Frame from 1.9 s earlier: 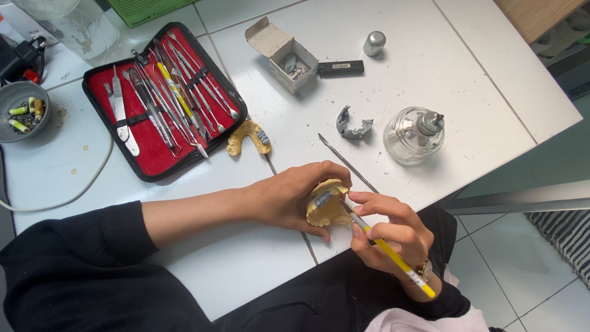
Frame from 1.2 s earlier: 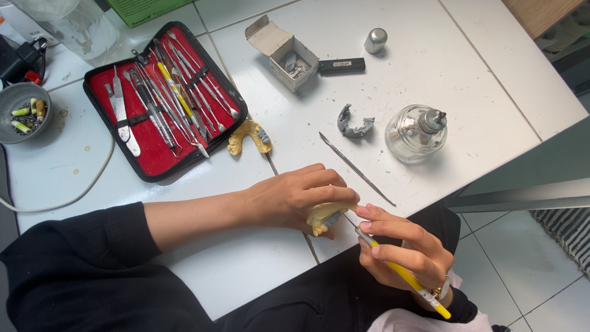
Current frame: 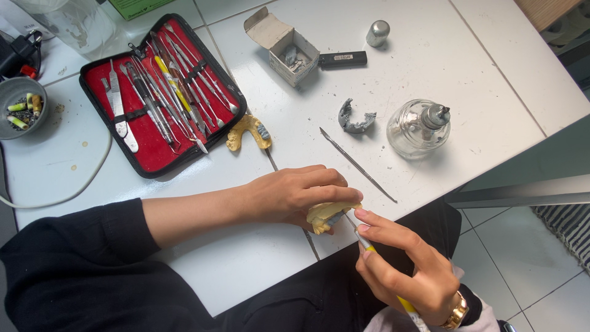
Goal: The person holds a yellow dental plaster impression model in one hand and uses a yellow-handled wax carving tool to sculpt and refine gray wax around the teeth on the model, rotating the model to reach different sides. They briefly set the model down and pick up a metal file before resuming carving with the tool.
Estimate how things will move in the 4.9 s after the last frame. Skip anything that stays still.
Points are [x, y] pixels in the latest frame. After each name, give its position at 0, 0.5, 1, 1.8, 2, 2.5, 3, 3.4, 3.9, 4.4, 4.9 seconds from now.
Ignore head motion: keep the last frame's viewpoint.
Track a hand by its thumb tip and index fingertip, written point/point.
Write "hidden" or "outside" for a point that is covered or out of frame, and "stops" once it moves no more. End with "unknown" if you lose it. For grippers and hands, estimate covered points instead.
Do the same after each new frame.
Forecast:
yellow plaster dental model with full palate: [327, 216] [329, 213] [330, 211] [334, 206] [334, 206] [328, 193] stops
yellow-handled wax carving tool: [392, 283] [390, 277] [401, 272] [405, 272] [404, 270] [396, 251] [380, 238] [373, 235] stops
left hand: [316, 233]/[360, 198] [328, 232]/[359, 191] [330, 229]/[361, 192] [322, 223]/[367, 193] [323, 220]/[367, 191] [332, 228]/[351, 173] [327, 231]/[345, 166] stops
right hand: [361, 250]/[371, 255] [358, 239]/[364, 250] [362, 244]/[372, 245] [369, 241]/[374, 246] [369, 242]/[375, 246] [360, 218]/[379, 219] [339, 210]/[363, 212] [337, 210]/[355, 211] [334, 210]/[349, 210] [341, 201]/[358, 204] [338, 203]/[354, 208]

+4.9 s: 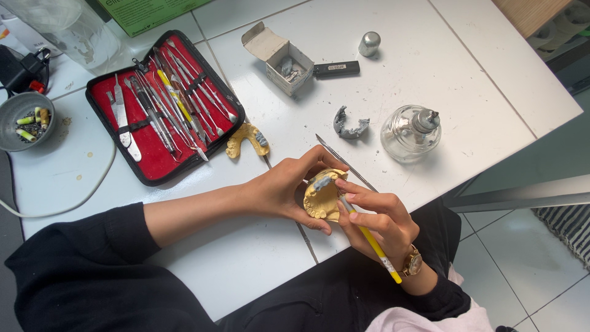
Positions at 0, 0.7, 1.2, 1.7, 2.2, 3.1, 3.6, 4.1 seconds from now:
yellow plaster dental model with full palate: [324, 196] [321, 194] [320, 189] [324, 198] [330, 203] stops
yellow-handled wax carving tool: [370, 237] [367, 238] [399, 220] [419, 195] [437, 213] [433, 207] [428, 210] [432, 203]
left hand: [326, 232]/[341, 169] [325, 232]/[339, 168] [322, 210]/[345, 171] [319, 184]/[344, 192] [338, 200]/[355, 188] [345, 249]/[357, 194] stops
right hand: [337, 208]/[352, 212] [333, 208]/[348, 214] [363, 198]/[384, 195] [375, 191]/[404, 181] [386, 205]/[416, 196] [368, 197]/[412, 190] [365, 200]/[407, 194] [366, 198]/[408, 186]

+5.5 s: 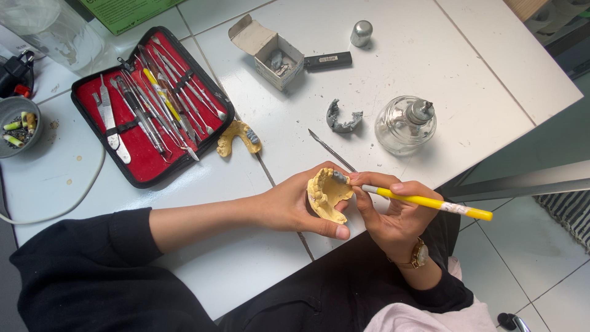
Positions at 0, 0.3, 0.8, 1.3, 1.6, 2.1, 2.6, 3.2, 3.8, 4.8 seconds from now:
yellow plaster dental model with full palate: [329, 194] [336, 181] [335, 182] [334, 182] [335, 181] stops
yellow-handled wax carving tool: [421, 200] [439, 181] [432, 217] [406, 239] [386, 240] [385, 241] [386, 239] [389, 238] [391, 236] [393, 242]
left hand: [342, 235]/[351, 188] [340, 211]/[353, 186] [312, 173]/[361, 169] [323, 202]/[351, 156] [326, 196]/[351, 156] [329, 207]/[351, 163] [334, 210]/[351, 163] [334, 212]/[353, 164] [335, 208]/[353, 163] [340, 202]/[351, 164]
right hand: [359, 193]/[398, 186] [372, 190]/[415, 171] [370, 201]/[402, 194] [351, 214]/[375, 211] [346, 213]/[364, 211] [341, 215]/[357, 215] [344, 216]/[353, 213] [346, 216]/[357, 213] stops

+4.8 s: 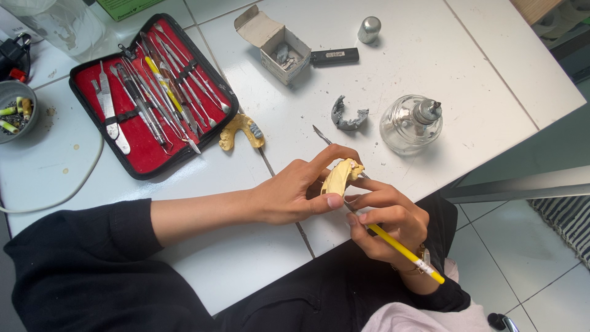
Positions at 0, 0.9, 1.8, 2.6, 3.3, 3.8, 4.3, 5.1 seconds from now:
left hand: [341, 200]/[353, 162] [337, 217]/[343, 154] [337, 216]/[344, 151] [338, 214]/[344, 151] [333, 206]/[342, 151] [333, 202]/[347, 151] [335, 200]/[347, 152] [337, 198]/[350, 154]
right hand: [346, 216]/[362, 213] [340, 202]/[358, 206] [344, 200]/[359, 205] [343, 201]/[357, 205] [347, 204]/[359, 207] stops

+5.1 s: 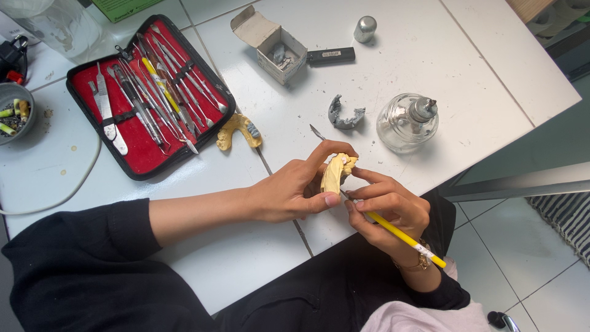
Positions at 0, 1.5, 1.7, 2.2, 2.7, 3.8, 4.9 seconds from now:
left hand: [335, 197]/[347, 153] [332, 184]/[352, 160] [331, 184]/[351, 159] [331, 185]/[352, 161] [334, 184]/[351, 160] [318, 172]/[354, 162] [319, 169]/[353, 164]
right hand: [348, 205]/[359, 203] [344, 210]/[356, 207] stops

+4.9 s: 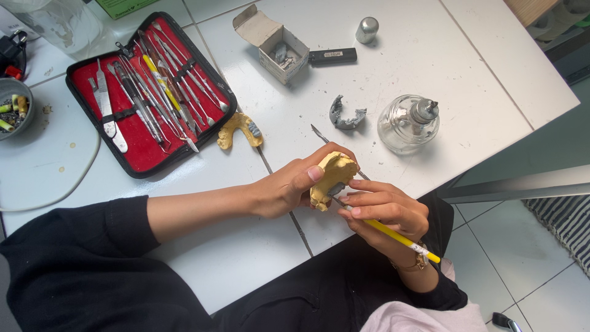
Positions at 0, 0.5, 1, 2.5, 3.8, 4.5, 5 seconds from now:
yellow-handled wax carving tool: [386, 231] [384, 230] [385, 230] [392, 235] [399, 227] stops
left hand: [319, 169]/[353, 165] [319, 168]/[352, 165] [324, 170]/[350, 164] [340, 207]/[350, 168] [340, 197]/[353, 161] [341, 202]/[355, 166] [343, 205]/[356, 166]
right hand: [341, 213]/[356, 210] [337, 214]/[354, 209] [339, 214]/[355, 208] [341, 214]/[359, 212] [344, 206]/[359, 197] [346, 203]/[365, 194] [344, 206]/[362, 201]

